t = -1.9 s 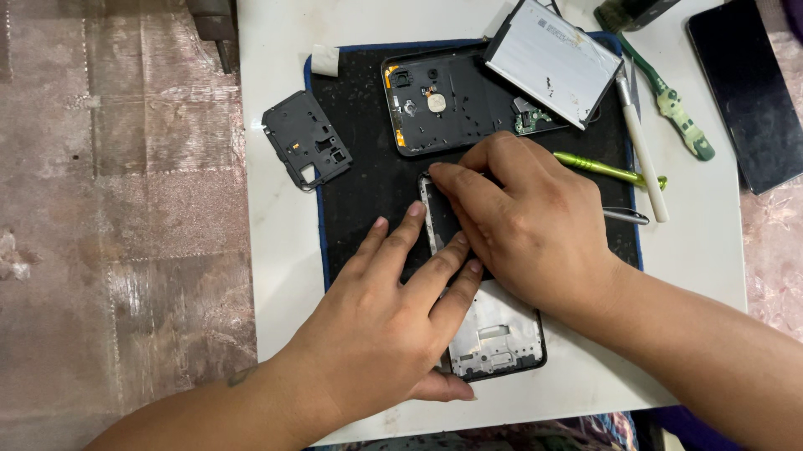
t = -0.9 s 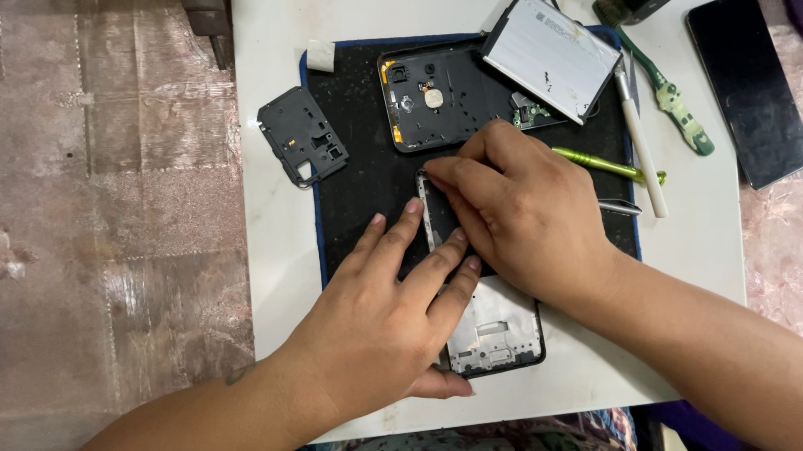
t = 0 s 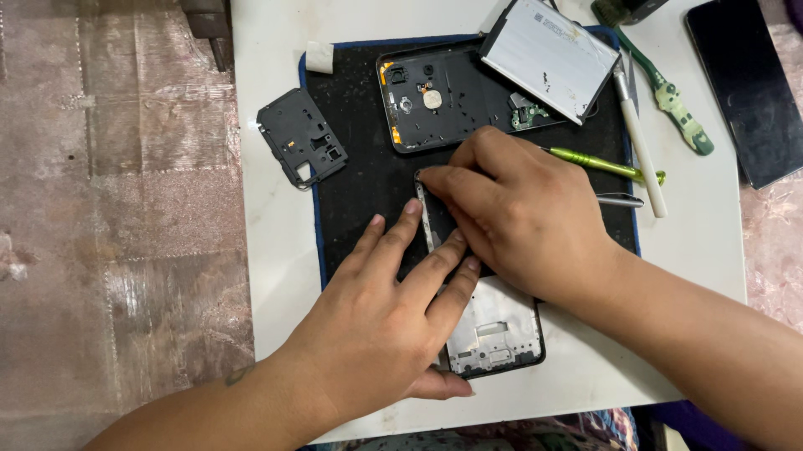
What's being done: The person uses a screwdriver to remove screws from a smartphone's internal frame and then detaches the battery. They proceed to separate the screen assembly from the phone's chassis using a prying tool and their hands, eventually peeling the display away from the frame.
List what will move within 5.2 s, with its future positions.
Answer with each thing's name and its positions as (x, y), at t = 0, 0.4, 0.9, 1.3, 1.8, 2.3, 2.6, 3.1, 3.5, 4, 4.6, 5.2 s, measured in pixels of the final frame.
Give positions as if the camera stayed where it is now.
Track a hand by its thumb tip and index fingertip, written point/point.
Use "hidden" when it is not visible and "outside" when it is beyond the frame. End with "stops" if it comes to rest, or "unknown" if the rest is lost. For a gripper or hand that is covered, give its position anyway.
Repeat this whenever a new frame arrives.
silver metal utility knife: (616, 200) (614, 200) (616, 206) (617, 198) (616, 195) (619, 195) (620, 196) (620, 189) (622, 186) (619, 189) (620, 185) (623, 183)
right hand: (445, 195)/(431, 172) (445, 194)/(430, 172) (447, 193)/(431, 170) (449, 197)/(432, 171) (450, 199)/(432, 174) (456, 211)/(430, 175) (455, 204)/(433, 173) (457, 209)/(432, 178) (457, 212)/(432, 179) (456, 209)/(432, 176) (456, 215)/(431, 180) (459, 219)/(435, 187)

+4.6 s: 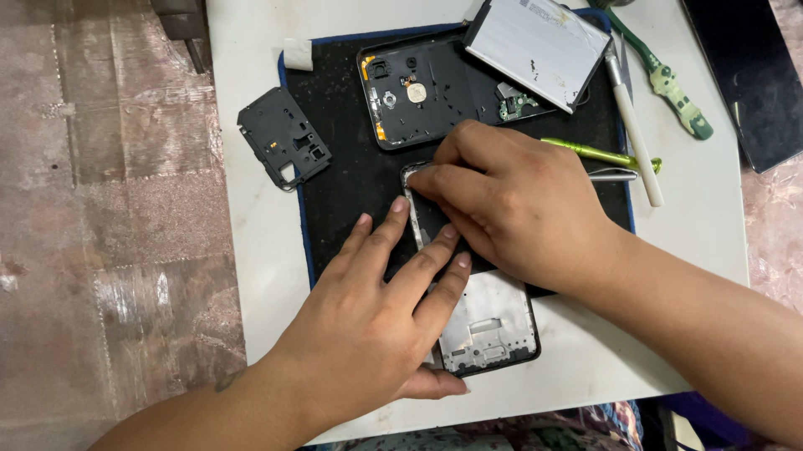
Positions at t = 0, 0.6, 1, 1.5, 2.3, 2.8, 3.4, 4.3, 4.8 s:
silver metal utility knife: (609, 175) (612, 173) (614, 175) (642, 184) (627, 190) (633, 189) stops
left hand: (457, 401)/(459, 264) (459, 402)/(459, 265) (462, 412)/(448, 253) (459, 343)/(376, 148) (449, 330)/(370, 117) (448, 331)/(388, 121) (446, 289)/(402, 138) (453, 307)/(398, 129) (452, 306)/(400, 131)
right hand: (444, 211)/(417, 177) (447, 215)/(420, 183) (444, 209)/(425, 187) (454, 196)/(449, 178) (443, 191)/(438, 174) (454, 200)/(437, 182) (462, 219)/(439, 199) (450, 190)/(449, 177) (452, 193)/(447, 178)

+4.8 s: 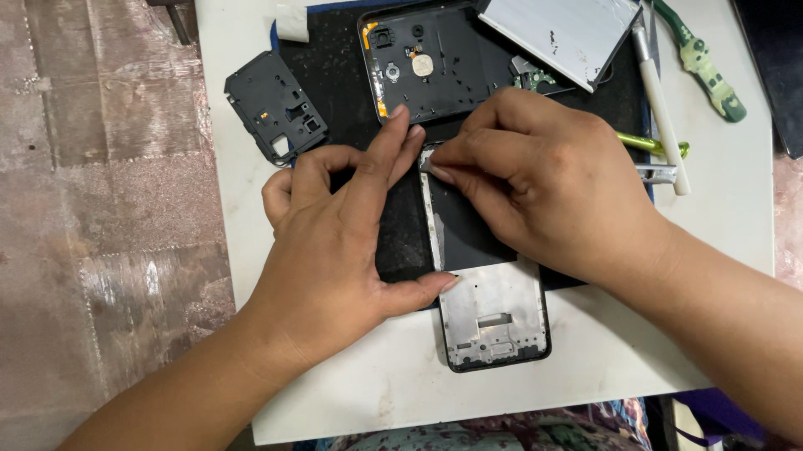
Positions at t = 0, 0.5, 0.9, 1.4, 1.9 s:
silver metal utility knife: (652, 173) (655, 175) (656, 165) (656, 168) (656, 155)
right hand: (453, 178)/(447, 162) (451, 175)/(449, 162) (453, 183)/(447, 167) (453, 181)/(447, 165) (455, 195)/(445, 176)

